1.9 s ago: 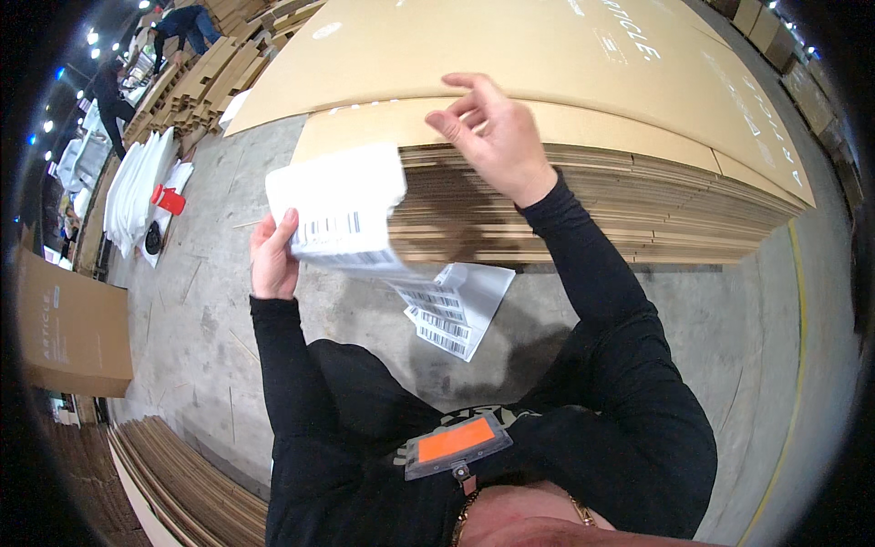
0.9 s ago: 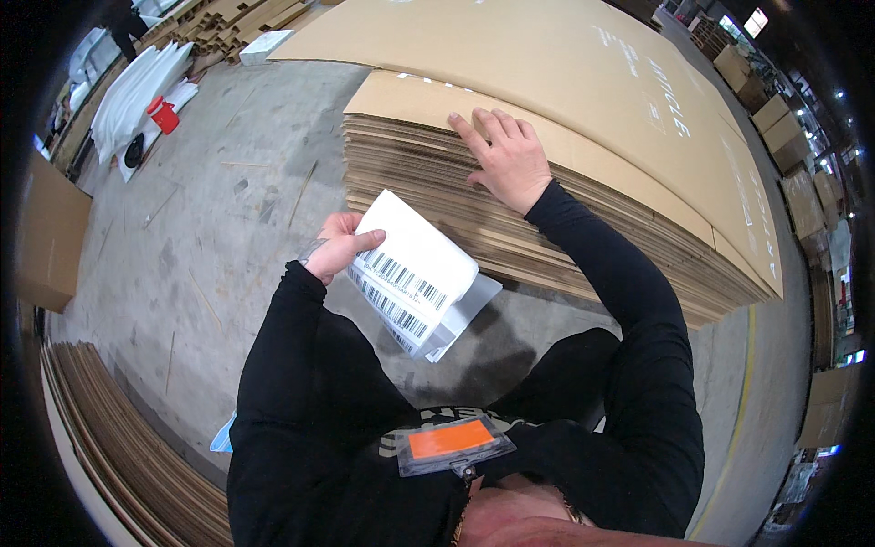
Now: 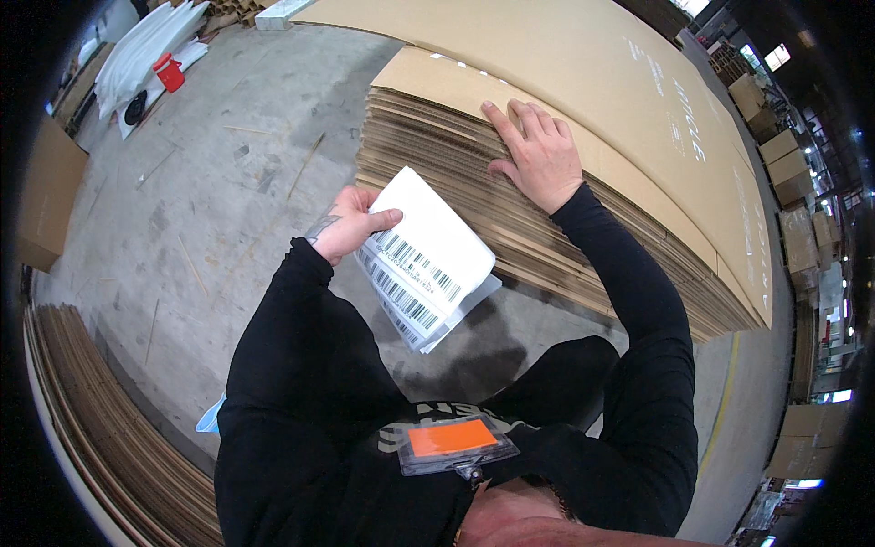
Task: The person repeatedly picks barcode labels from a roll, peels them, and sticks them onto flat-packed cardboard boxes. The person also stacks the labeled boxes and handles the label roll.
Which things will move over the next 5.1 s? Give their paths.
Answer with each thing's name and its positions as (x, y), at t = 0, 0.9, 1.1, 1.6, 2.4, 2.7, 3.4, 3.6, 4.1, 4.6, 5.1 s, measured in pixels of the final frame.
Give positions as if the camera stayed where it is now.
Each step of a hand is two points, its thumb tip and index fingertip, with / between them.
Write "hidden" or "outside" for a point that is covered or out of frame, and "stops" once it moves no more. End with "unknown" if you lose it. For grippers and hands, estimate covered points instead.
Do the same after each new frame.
strip of barcode labels: (417, 273) (431, 228) (423, 220) (413, 234) (427, 237) (426, 237) (431, 240) stops
single barcode label: (420, 268) (439, 170) (432, 147) (421, 153) (428, 155) (432, 155) (407, 156) (409, 163) (409, 155) (404, 155) (412, 153)
left hand: (400, 215)/(400, 212) (418, 134)/(420, 137) (399, 119)/(390, 122) (384, 124)/(369, 109) (396, 141)/(375, 109) (383, 151)/(383, 145) (397, 144)/(395, 137) (401, 142)/(398, 135) (402, 142)/(400, 134) (396, 137)/(394, 132) (405, 137)/(398, 130)
right hand: (494, 166)/(488, 105) (534, 130)/(533, 85) (514, 130)/(510, 85) (504, 162)/(495, 115) (517, 168)/(507, 131) (517, 165)/(510, 124) (411, 142)/(407, 136) (402, 135)/(396, 128) (408, 135)/(396, 123) stops

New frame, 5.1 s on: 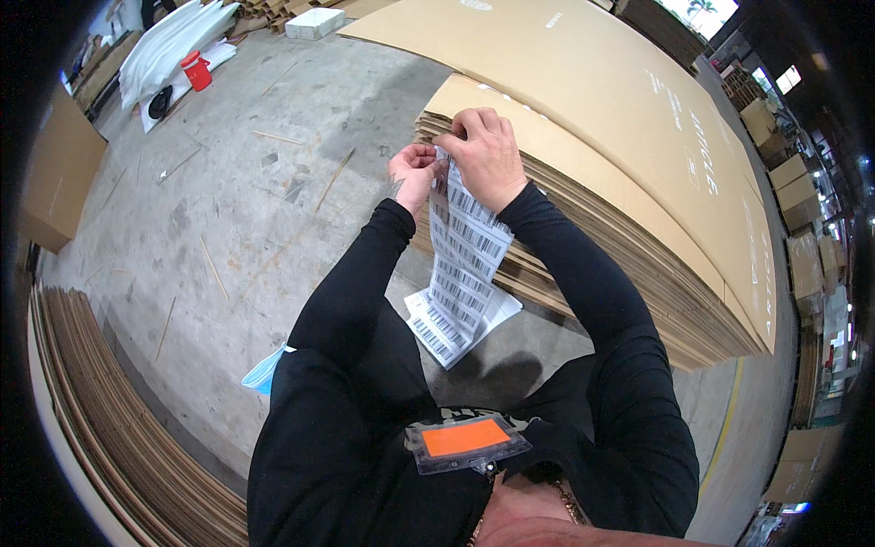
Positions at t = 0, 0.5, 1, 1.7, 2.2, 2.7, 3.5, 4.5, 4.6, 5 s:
single barcode label: (453, 175) (452, 180) (450, 183) (468, 172) (470, 174) (469, 172) (468, 172) (467, 165) (468, 167) (482, 198)
left hand: (445, 158)/(438, 151) (443, 159)/(437, 151) (441, 157)/(435, 150) (444, 151)/(435, 139) (443, 151)/(433, 141) (441, 154)/(436, 142) (439, 156)/(435, 151) (436, 171)/(432, 138) (436, 175)/(435, 144) (433, 213)/(441, 189)
right hand: (451, 154)/(447, 147) (450, 159)/(443, 150) (445, 158)/(447, 150) (468, 139)/(466, 116) (469, 135)/(472, 111) (469, 136)/(472, 112) (469, 134)/(474, 113) (484, 121)/(477, 101) stops

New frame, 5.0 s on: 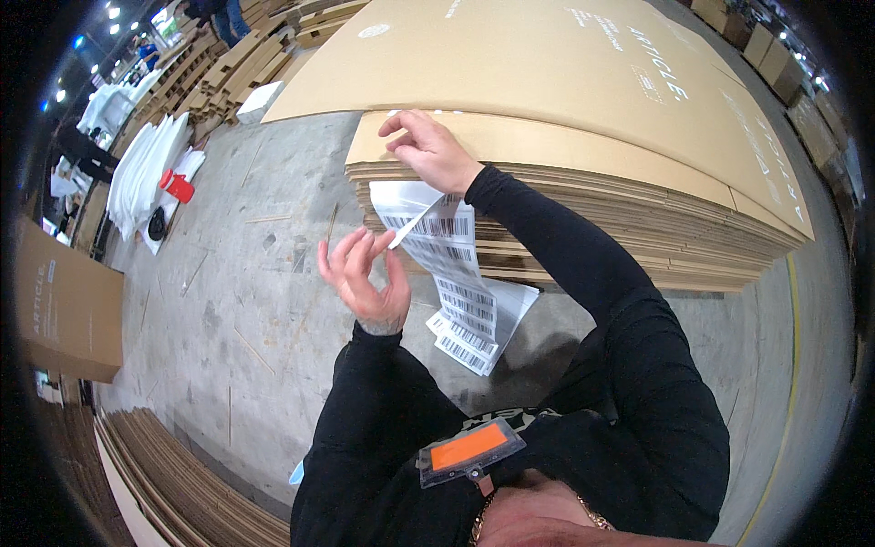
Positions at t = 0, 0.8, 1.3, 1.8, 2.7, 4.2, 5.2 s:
single barcode label: (417, 220) (479, 287) (535, 250) (553, 169) (487, 141) hidden hidden
left hand: (384, 250)/(369, 232) (421, 279)/(400, 259) (464, 197)/(441, 148) (490, 122)/(481, 83) (399, 93)/(373, 81) unknown
right hand: (396, 146)/(384, 131) (524, 114)/(540, 89) (547, 145)/(559, 128) (613, 170)/(602, 163) (552, 169)/(567, 167) unknown

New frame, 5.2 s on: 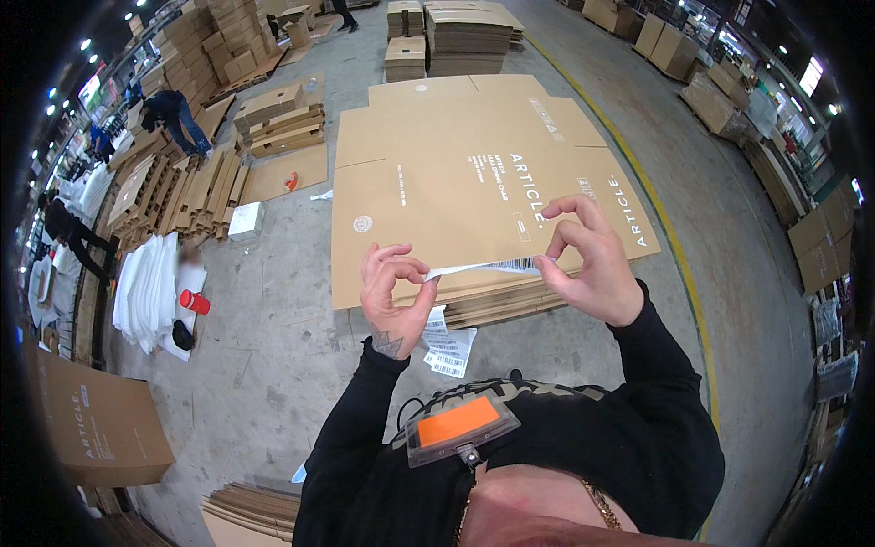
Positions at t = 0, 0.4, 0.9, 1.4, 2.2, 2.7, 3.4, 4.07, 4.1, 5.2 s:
single barcode label: (484, 267) (486, 275) (512, 271) (518, 233) (521, 227) stops
left hand: (428, 277)/(418, 280) (433, 281)/(416, 270) (440, 273)/(436, 268) (497, 219)/(491, 216) (509, 221)/(506, 216) (509, 222)/(505, 217) (509, 221)/(506, 217) (508, 222)/(506, 218) (507, 222)/(506, 216) (516, 251)/(520, 236)
right hand: (548, 262)/(566, 260) (548, 269)/(565, 265) (551, 288)/(557, 278) (526, 267)/(522, 264) (521, 249)/(518, 249) stops

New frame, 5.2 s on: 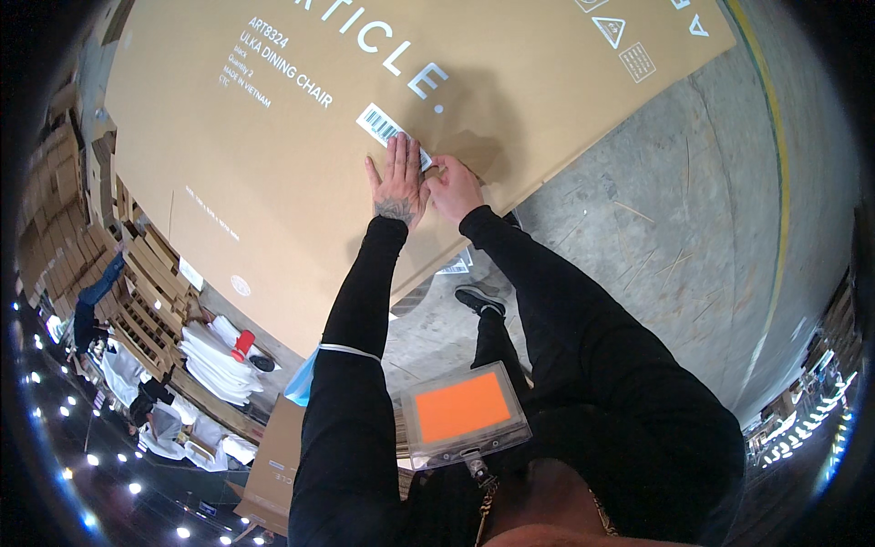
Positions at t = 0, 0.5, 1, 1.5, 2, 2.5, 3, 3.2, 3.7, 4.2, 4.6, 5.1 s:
flat-packed cardboard box: (280, 82) (280, 82) (280, 82) (280, 82) (280, 82) (280, 82) (257, 134) (262, 106) (263, 90) (267, 113) (278, 109) (261, 114)
left hand: (424, 175)/(413, 138) (445, 182)/(420, 141) (458, 179)/(421, 140) (459, 156)/(405, 132) (438, 127)/(383, 105) (484, 344)/(479, 342) (480, 395)/(473, 393) (471, 397)/(465, 393) (473, 396)/(467, 389) (450, 374)/(445, 366) (488, 426)/(483, 421) (510, 407)/(514, 400)
right hand: (429, 178)/(432, 166) (498, 204)/(513, 174) (499, 154)/(518, 117) (485, 151)/(506, 111) (484, 150)/(506, 110) (490, 142)/(509, 105) (496, 186)/(532, 174) (496, 176)/(512, 176) (500, 174)/(489, 184) (500, 174)/(494, 188) (478, 187)/(489, 176) (500, 155)/(472, 165)

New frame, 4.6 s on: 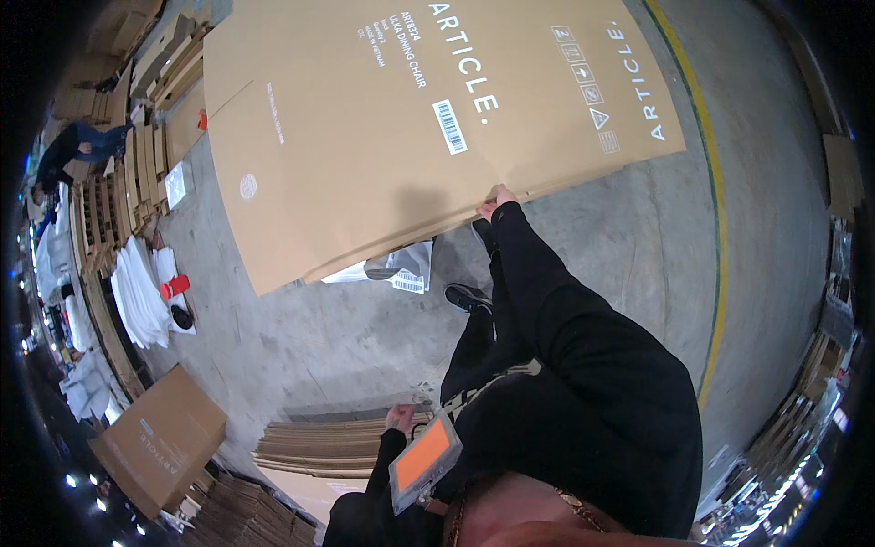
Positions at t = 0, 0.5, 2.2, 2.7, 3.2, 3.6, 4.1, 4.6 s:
flat-packed cardboard box: (390, 75) (369, 70) hidden (334, 44) (309, 45) (334, 74) (381, 135) (387, 123)
left hand: (421, 392)/(414, 392) (453, 364)/(455, 365) unknown
right hand: (479, 189)/(485, 191) (499, 178)/(476, 181) (512, 263)/(506, 266) (503, 197)/(549, 173) (449, 110)/(487, 62) (451, 136)/(467, 110) (518, 187)/(514, 199) (510, 179)/(504, 189)

